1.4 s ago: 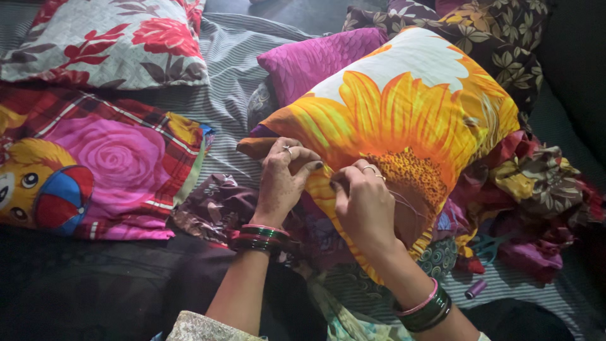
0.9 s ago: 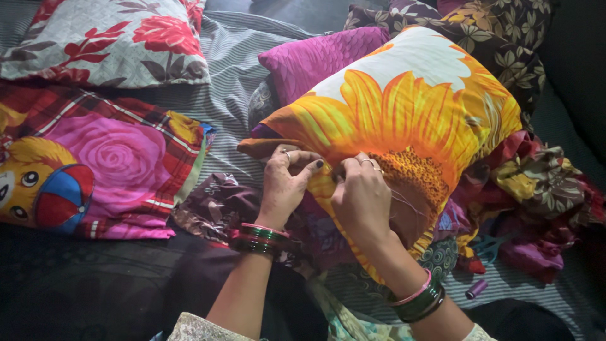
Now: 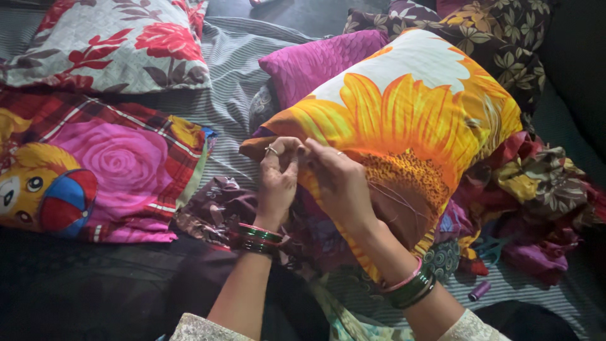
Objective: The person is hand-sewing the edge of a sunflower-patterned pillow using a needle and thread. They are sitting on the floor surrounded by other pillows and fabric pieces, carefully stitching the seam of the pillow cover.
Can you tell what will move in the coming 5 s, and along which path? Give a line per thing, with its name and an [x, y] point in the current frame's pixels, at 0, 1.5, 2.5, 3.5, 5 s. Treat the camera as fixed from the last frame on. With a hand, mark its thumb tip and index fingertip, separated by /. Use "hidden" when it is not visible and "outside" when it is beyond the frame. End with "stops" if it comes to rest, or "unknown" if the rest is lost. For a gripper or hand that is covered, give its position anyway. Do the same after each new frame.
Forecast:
sunflower-patterned pillow: [400, 134] [394, 138] [402, 139] [411, 141] [406, 142]
sewing needle with thread: [304, 150] [416, 242] hidden [345, 193] [367, 197]
left hand: [300, 150]/[301, 147] [261, 142]/[273, 162] [255, 169]/[256, 162] [268, 145]/[264, 144] [329, 184]/[308, 171]
right hand: [314, 166]/[308, 143] [420, 241]/[410, 264] [432, 270]/[446, 301] [348, 207]/[350, 200] [385, 201]/[376, 188]

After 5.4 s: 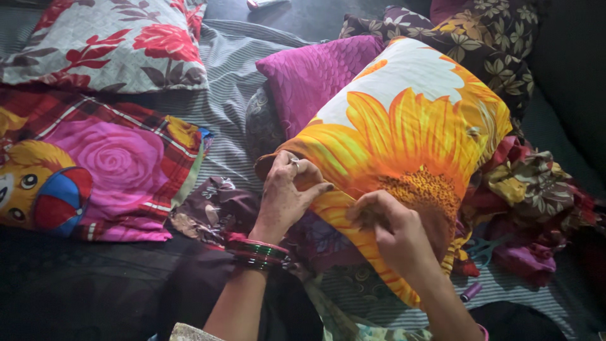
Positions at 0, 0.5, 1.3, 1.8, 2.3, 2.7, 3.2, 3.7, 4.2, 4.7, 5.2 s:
sewing needle with thread: [352, 208] [341, 192] [343, 191] [341, 190] [336, 187] [331, 183] [319, 174] [316, 175] [318, 171] [323, 176] [341, 168]
left hand: [329, 188]/[314, 176] [331, 186]/[319, 176] [333, 187]/[321, 175] [329, 185]/[321, 174] [323, 185]/[322, 173] [322, 185]/[323, 174] [311, 170]/[311, 166] [300, 168]/[305, 164] [319, 182]/[314, 172] [325, 184]/[315, 171] [328, 184]/[316, 172]
right hand: [372, 221]/[356, 208] [357, 205]/[350, 192] [350, 200]/[349, 195] [348, 200]/[348, 196] [344, 190]/[342, 188] [341, 186]/[338, 183] [328, 178]/[328, 176] [333, 191]/[326, 182] [331, 180]/[322, 172] [331, 183]/[327, 176] [345, 170]/[343, 169]

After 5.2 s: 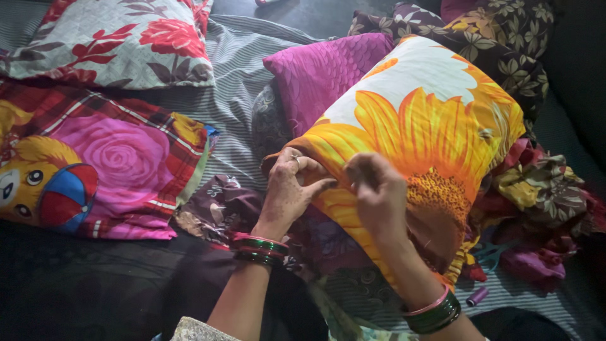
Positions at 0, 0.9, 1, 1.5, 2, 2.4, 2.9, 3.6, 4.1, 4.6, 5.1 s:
sewing needle with thread: [347, 168] [348, 187] [348, 187] [344, 191] [343, 189] [341, 188] [339, 183] [333, 179] [338, 183] [333, 178] [321, 169]
left hand: [333, 184]/[321, 171] [333, 183]/[319, 171] [332, 182]/[320, 170] [331, 182]/[320, 170] [330, 181]/[320, 171] [327, 178]/[320, 170] [324, 176]/[322, 166] [322, 181]/[319, 170] [323, 180]/[318, 170] [324, 174]/[317, 170] [321, 163]/[315, 161]
right hand: [351, 170]/[349, 169] [364, 199]/[357, 186] [365, 197]/[356, 188] [352, 197]/[351, 190] [350, 191]/[349, 187] [350, 192]/[350, 189] [348, 187]/[345, 182] [342, 186]/[339, 180] [351, 196]/[348, 190] [341, 183]/[339, 180] [330, 174]/[327, 171]

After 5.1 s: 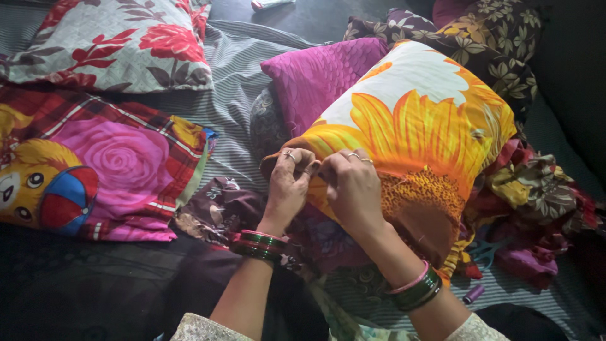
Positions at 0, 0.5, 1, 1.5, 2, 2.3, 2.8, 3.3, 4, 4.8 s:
sewing needle with thread: [318, 169] [329, 141] [450, 180] [480, 191] [571, 227] [451, 154] [394, 181] [420, 175] [409, 174] [408, 175]
left hand: [318, 163]/[312, 161] [333, 171]/[315, 160] [257, 133]/[248, 142] [288, 170]/[281, 154] [283, 184]/[283, 158] [284, 185]/[291, 163] [279, 170]/[289, 159] [272, 162]/[271, 156] [240, 143]/[245, 141] [267, 159]/[271, 149]
right hand: [327, 174]/[324, 171] [332, 147]/[331, 143] [463, 171]/[465, 170] [488, 184]/[494, 185] [597, 219]/[590, 218] [457, 174]/[465, 157] [402, 179]/[402, 174] [426, 177]/[427, 173] [412, 176]/[415, 175] [412, 178]/[414, 175]

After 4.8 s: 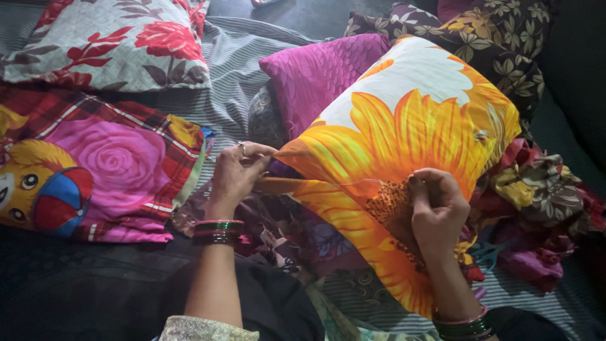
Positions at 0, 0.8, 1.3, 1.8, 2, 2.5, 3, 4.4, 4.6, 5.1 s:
sewing needle with thread: [411, 176] [409, 177] [410, 176] [410, 176] [411, 176] [410, 175] [409, 175] [322, 196] [321, 187] [327, 185]
left hand: [268, 159]/[273, 150] [277, 179]/[275, 171] [275, 186]/[275, 175] [273, 160]/[272, 153] [267, 156]/[252, 155] [256, 165]/[257, 163] [264, 162]/[253, 150] [319, 174]/[309, 174] [317, 172]/[309, 170] [316, 173]/[309, 169]
right hand: [414, 179]/[416, 176] [413, 179]/[414, 176] [414, 179]/[417, 176] [413, 178]/[417, 175] [416, 180]/[418, 177] [414, 179]/[416, 175] [414, 179]/[417, 176] [333, 205]/[327, 193] [333, 200]/[330, 190] [333, 191]/[331, 186]

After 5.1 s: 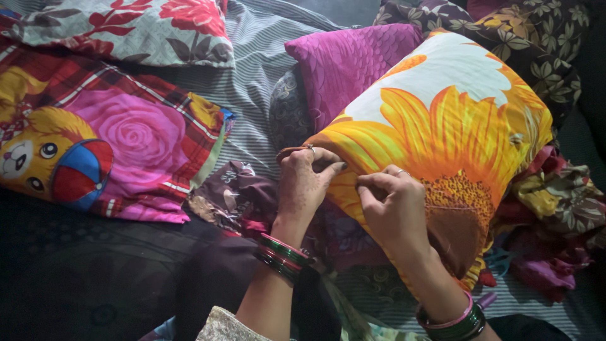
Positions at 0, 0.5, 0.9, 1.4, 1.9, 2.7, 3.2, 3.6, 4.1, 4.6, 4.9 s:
sewing needle with thread: [356, 178] [354, 175] [352, 173] [350, 170] [348, 172] [351, 169] [330, 159] [354, 164] [493, 158] [595, 188] [452, 160]
left hand: [344, 164]/[336, 159] [344, 164]/[337, 158] [342, 163]/[335, 159] [337, 165]/[335, 159] [337, 165]/[331, 160] [338, 165]/[338, 165] [311, 142]/[313, 146] [356, 154]/[353, 152] [257, 113]/[267, 126] [316, 147]/[314, 158] [315, 161]/[301, 153]
right hand: [362, 184]/[360, 179] [361, 180]/[359, 176] [362, 179]/[359, 176] [359, 177]/[357, 173] [355, 181]/[355, 176] [363, 185]/[356, 171] [349, 169]/[351, 164] [365, 174]/[355, 156] [501, 153]/[495, 150] [597, 190]/[604, 183] [458, 182]/[459, 160]

